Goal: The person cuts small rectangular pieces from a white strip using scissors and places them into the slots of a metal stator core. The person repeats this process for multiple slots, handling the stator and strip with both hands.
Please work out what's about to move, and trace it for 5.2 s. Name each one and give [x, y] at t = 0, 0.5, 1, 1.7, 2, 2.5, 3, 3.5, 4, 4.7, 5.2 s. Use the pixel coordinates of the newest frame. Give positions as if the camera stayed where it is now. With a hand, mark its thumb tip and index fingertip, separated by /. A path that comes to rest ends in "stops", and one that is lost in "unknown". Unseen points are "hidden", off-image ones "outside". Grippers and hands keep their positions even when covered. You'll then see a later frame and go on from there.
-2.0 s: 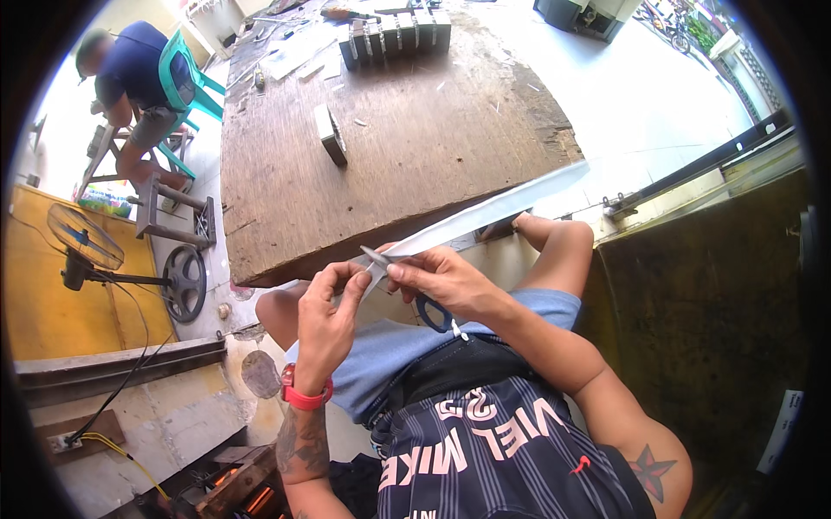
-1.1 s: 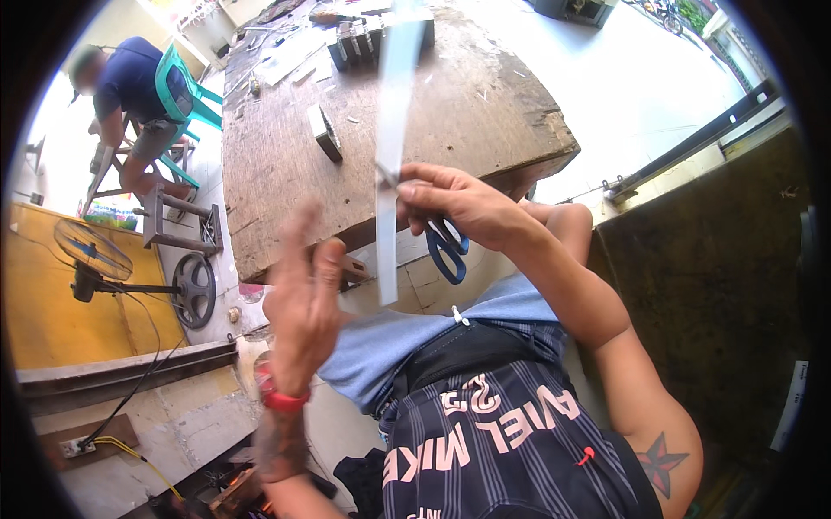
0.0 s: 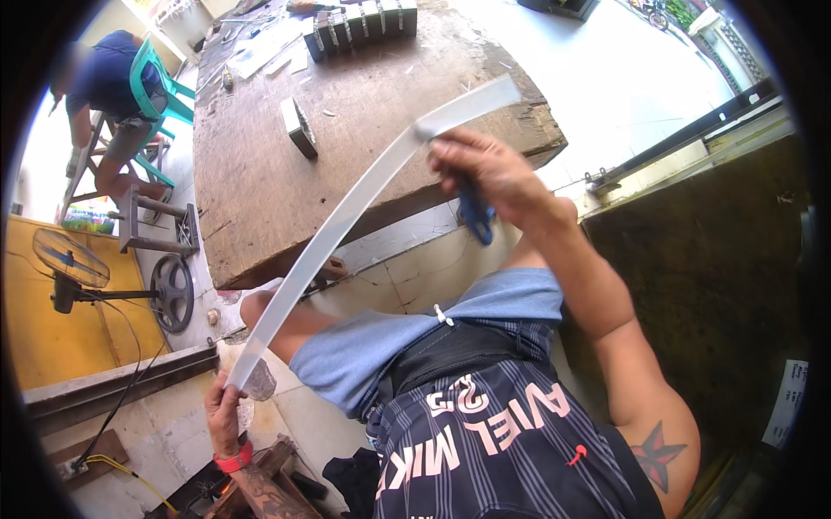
long white strip: [351, 210] [386, 160] [385, 151] [332, 176] [401, 173] [375, 164] [350, 216] [355, 237] [349, 254] [348, 244] [285, 172]
blue-handled scissors: [461, 188] [402, 305] [418, 181] [501, 159] [418, 298] [412, 102] [526, 152] [411, 340] [500, 95] [492, 110] [507, 88]
left hand: [230, 386]/[234, 378] [347, 290]/[361, 297] [374, 271]/[379, 289] [339, 314]/[357, 324] [379, 277]/[389, 282] [371, 295]/[380, 312] [353, 372]/[370, 384] [335, 270]/[332, 250] [365, 279]/[352, 253] [350, 238]/[339, 215] [259, 235]/[260, 210]
right hand: [450, 145]/[432, 138] [392, 283]/[370, 275] [397, 184]/[377, 168] [473, 100]/[445, 63] [394, 272]/[369, 265] [397, 104]/[382, 98] [465, 88]/[444, 70] [379, 330]/[365, 332] [485, 93]/[479, 82] [521, 128]/[508, 106] [487, 110]/[485, 79]

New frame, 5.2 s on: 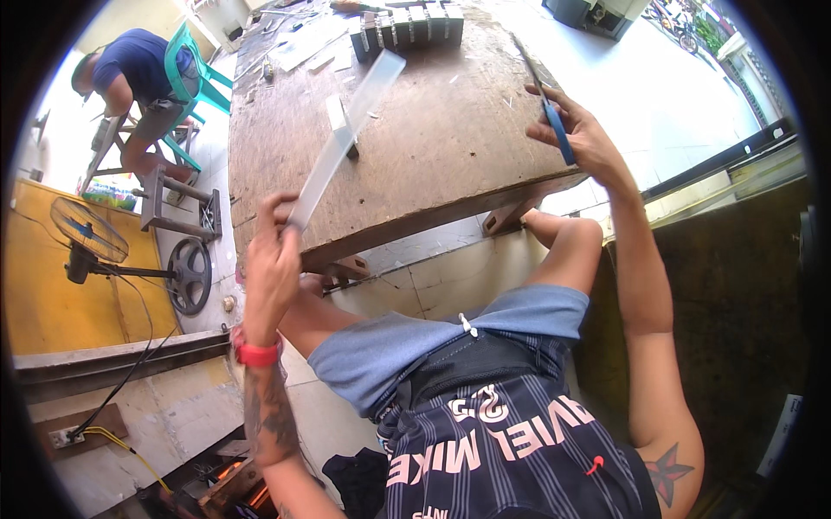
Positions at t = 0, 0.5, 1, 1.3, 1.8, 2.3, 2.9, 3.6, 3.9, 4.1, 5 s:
long white strip: [325, 169] [318, 256] [294, 282] [277, 269] [270, 262] [286, 253] [278, 251] [261, 265] [261, 259] [269, 259] [260, 265]
blue-handled scissors: [548, 108] [458, 183] [453, 214] [438, 254] [443, 250] [452, 247] [427, 245] [421, 244] [427, 248] stops
left hand: [293, 229]/[296, 204] [308, 273]/[305, 248] [357, 226]/[355, 211] [359, 200]/[354, 192] [378, 193]/[375, 187] [393, 191]/[389, 185] [373, 189]/[364, 180] [368, 194]/[358, 186] [351, 191]/[347, 185] [365, 194]/[359, 185] [346, 195]/[341, 186]
right hand: [528, 128]/[527, 97] [433, 199]/[434, 188] [429, 236]/[429, 219] [425, 280]/[429, 259] [424, 273]/[431, 256] [434, 264]/[441, 251] [407, 266]/[414, 245] [401, 262]/[409, 253] [406, 268]/[415, 248] stops

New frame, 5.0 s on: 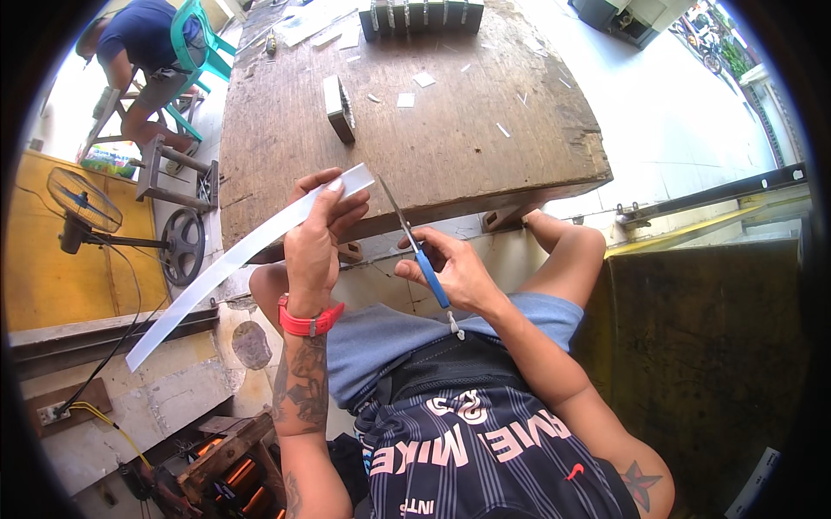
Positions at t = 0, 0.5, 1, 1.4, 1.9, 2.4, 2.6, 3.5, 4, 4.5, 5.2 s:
long white strip: [243, 252] [255, 249] [249, 247] [255, 249] [255, 247] [264, 245] [255, 251] [261, 247] [261, 246] [268, 246] [257, 249]
left hand: [337, 184]/[334, 173] [355, 189]/[348, 177] [344, 185]/[340, 173] [358, 190]/[352, 177] [347, 187]/[341, 174] [358, 189]/[351, 177] [344, 187]/[339, 176] [353, 191]/[349, 179] [346, 191]/[340, 178] [354, 195]/[349, 182] [338, 192]/[335, 180]

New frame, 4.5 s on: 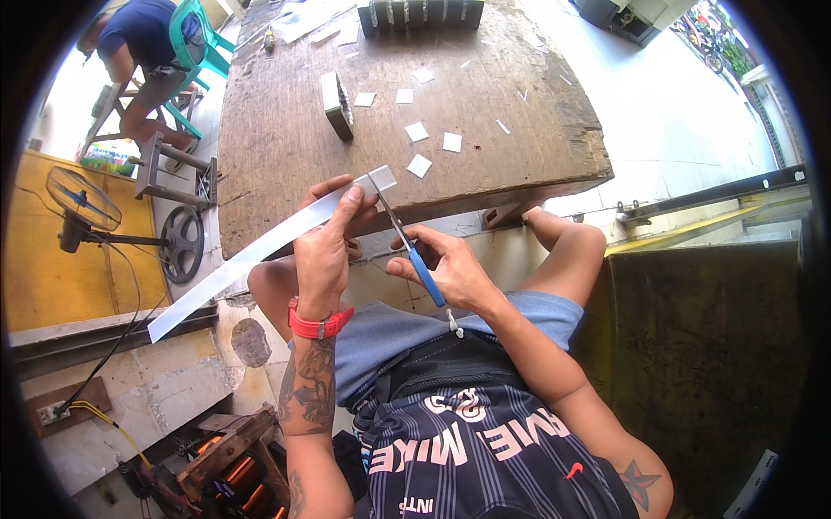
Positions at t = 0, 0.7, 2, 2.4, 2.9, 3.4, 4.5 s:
long white strip: [264, 245] [255, 247] [271, 155] stops
blue-handled scissors: [409, 247] [416, 249] [541, 118] stops
square metal stator core: [338, 106] [338, 106] [338, 106] [338, 116] [330, 211] [345, 218] [341, 221]
small white rectangular piece: hidden hidden [418, 124] [426, 114] [399, 210] [377, 211] [375, 210]
left hand: [353, 192]/[347, 179] [337, 189]/[334, 177] [247, 186]/[227, 186] [337, 88]/[344, 100] [267, 224]/[314, 168] [313, 241]/[322, 168] [298, 245]/[310, 174]
right hand: [386, 269]/[397, 245] [392, 271]/[403, 249] [504, 124]/[503, 109] [432, 114]/[433, 104] [408, 219]/[402, 190] [407, 224]/[382, 205] [393, 224]/[378, 206]

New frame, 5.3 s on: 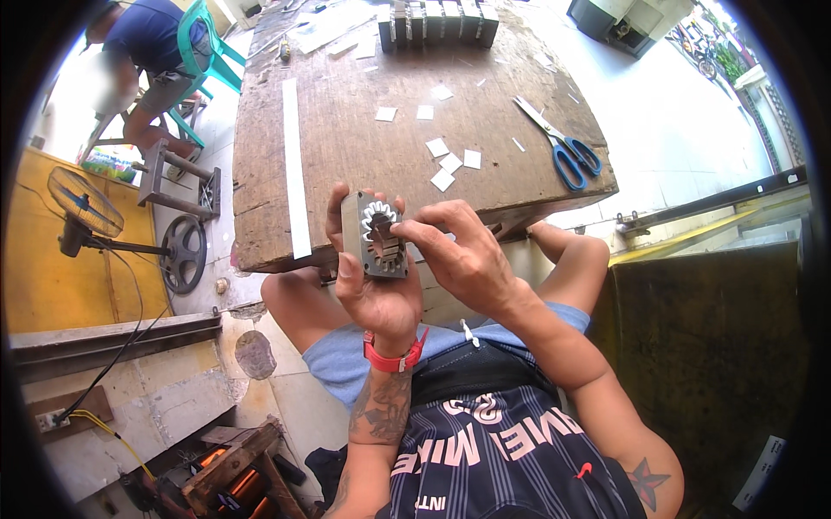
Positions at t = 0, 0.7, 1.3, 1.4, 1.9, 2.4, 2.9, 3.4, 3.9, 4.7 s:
square metal stator core: [375, 235] [374, 233] [357, 232] [363, 223] [369, 230] [370, 229] [378, 230] [377, 233] [395, 242] [381, 235]
small white rectangular piece: [451, 162] [451, 162] [451, 162] [451, 162] [451, 162] [451, 162] [456, 161] [469, 157] [427, 227] hidden
left hand: [337, 259]/[337, 188] [317, 250]/[341, 185] [306, 241]/[340, 194] [311, 238]/[341, 193] [325, 238]/[333, 191] [318, 233]/[338, 190] [325, 226]/[355, 184] [325, 231]/[352, 191] [344, 234]/[373, 194] [327, 236]/[359, 190]
right hand: [422, 246]/[399, 226] [419, 245]/[417, 221] [457, 205]/[458, 193] [463, 187]/[465, 176] [457, 176]/[465, 158] [456, 169]/[462, 159] [454, 165]/[458, 153] [458, 165]/[458, 150] [434, 235]/[422, 215] [477, 167]/[477, 146]

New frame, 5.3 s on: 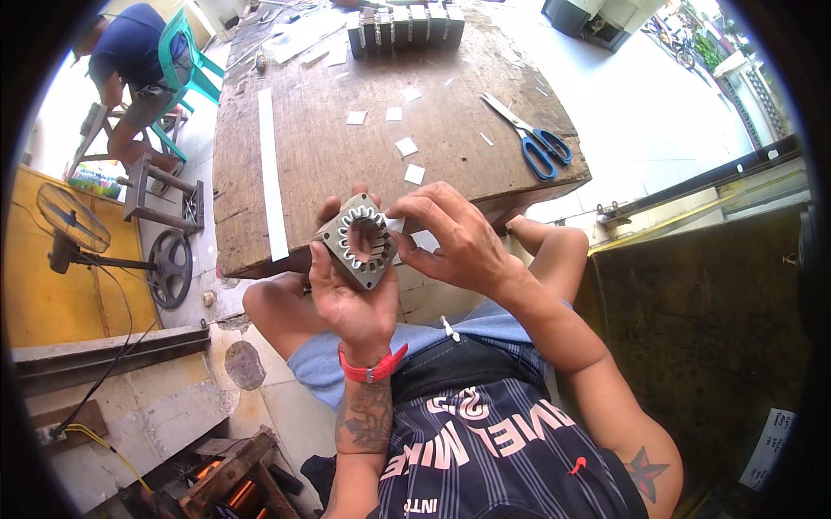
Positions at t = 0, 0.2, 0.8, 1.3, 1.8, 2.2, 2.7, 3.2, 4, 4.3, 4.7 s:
square metal stator core: [358, 241] [359, 242] [343, 240] [351, 240] [354, 240] [345, 239] [343, 241] [349, 243] [370, 251] [345, 238] [333, 240]
small white rectangular piece: [414, 174] [414, 174] [415, 174] [384, 218] [374, 224] hidden hidden hidden hidden hidden hidden
small white rectangular piece: [405, 147] [405, 147] [405, 147] [405, 147] [405, 147] [405, 147] [411, 182] [372, 234] hidden hidden hidden
small white rectangular piece: [393, 114] [393, 114] [393, 114] [393, 114] [393, 114] [393, 114] [393, 114] [393, 114] [393, 114] [392, 114] [409, 219]
left hand: [306, 246]/[329, 200] [308, 248]/[331, 200] [286, 250]/[314, 203] [306, 260]/[316, 202] [315, 263]/[322, 199] [288, 252]/[313, 201] [292, 254]/[309, 201] [307, 262]/[311, 201] [302, 257]/[333, 200] [287, 251]/[322, 205] [286, 249]/[303, 202]
right hand: [401, 239]/[393, 213] [403, 243]/[388, 222] [417, 186]/[422, 174] [399, 229]/[384, 204] [401, 238]/[384, 223] [404, 204]/[398, 179] [410, 188]/[403, 166] [395, 243]/[378, 228] [420, 182]/[386, 195] [394, 125]/[404, 114] [414, 226]/[417, 208]

